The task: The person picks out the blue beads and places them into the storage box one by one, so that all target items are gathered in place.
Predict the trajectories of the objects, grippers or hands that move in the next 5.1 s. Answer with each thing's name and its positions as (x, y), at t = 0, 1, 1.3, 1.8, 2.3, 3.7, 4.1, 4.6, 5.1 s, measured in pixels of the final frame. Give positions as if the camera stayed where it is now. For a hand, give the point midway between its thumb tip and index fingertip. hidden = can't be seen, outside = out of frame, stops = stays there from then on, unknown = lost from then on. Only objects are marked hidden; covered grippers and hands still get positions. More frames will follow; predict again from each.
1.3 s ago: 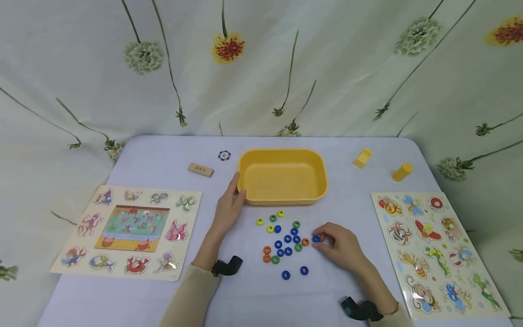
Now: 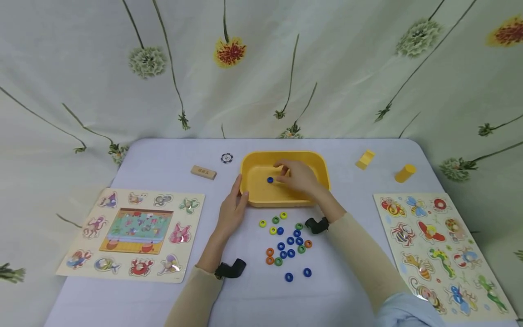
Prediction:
blue bead: (280, 231) (280, 231) (281, 230) (282, 206) (276, 176) stops
blue bead: (297, 233) (297, 233) (297, 233) (297, 233) (297, 233) (297, 233) (297, 233) (299, 195) (281, 179)
right hand: (264, 173) (272, 229) (268, 230) (269, 208) (264, 178) (286, 229) (286, 233) (287, 199) (270, 180)

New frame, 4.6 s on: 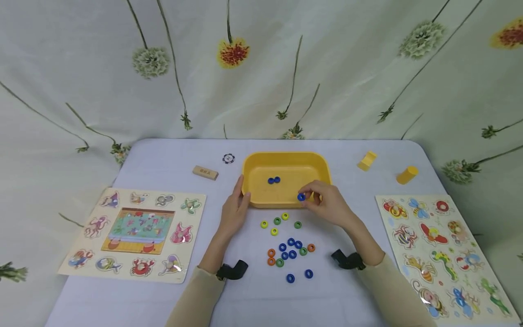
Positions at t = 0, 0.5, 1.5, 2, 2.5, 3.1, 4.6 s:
blue bead: (301, 196) (282, 179) (277, 178) stops
blue bead: (291, 242) (291, 242) (291, 242) (291, 242) (291, 221) (274, 181) (274, 183)
right hand: (289, 200) (272, 181) (285, 224) (277, 241) (279, 222) (263, 182) (286, 239)

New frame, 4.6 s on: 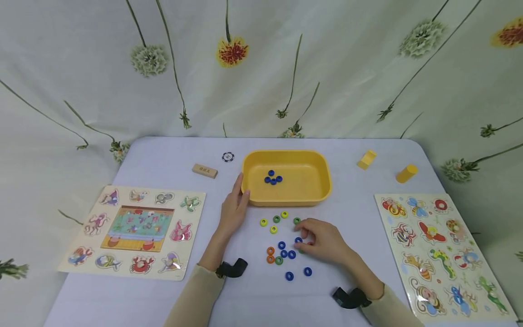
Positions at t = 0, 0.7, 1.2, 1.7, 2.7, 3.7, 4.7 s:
blue bead: (298, 241) (294, 188) (279, 179) stops
blue bead: (281, 245) (281, 245) (281, 245) (281, 245) (280, 245) (285, 174) (282, 177)
right hand: (284, 238) (282, 192) (268, 182) (279, 187) (267, 245) (274, 177) (290, 218)

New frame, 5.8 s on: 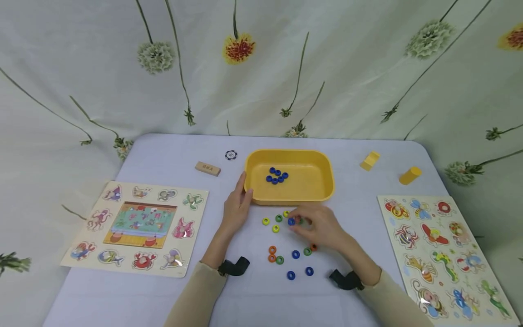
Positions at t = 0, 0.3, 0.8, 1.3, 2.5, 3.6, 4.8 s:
blue bead: (291, 222) (295, 178) (283, 170) stops
blue bead: (296, 254) (296, 254) (296, 254) (296, 254) (295, 242) (287, 176) (287, 176)
right hand: (279, 223) (283, 181) (274, 179) (296, 196) (282, 243) (279, 178) (279, 270)

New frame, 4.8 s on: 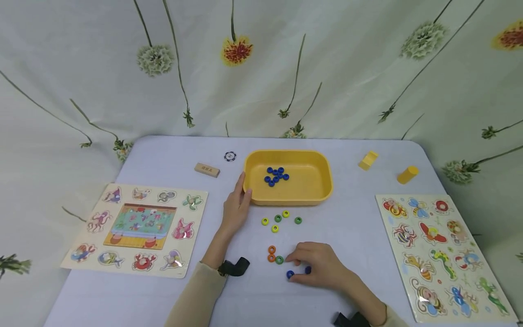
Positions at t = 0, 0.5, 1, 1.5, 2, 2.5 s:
blue bead: (290, 274) (296, 237) (288, 173) (282, 180) stops
right hand: (277, 270) (283, 237) (273, 179) (271, 181) (300, 218) (298, 260)

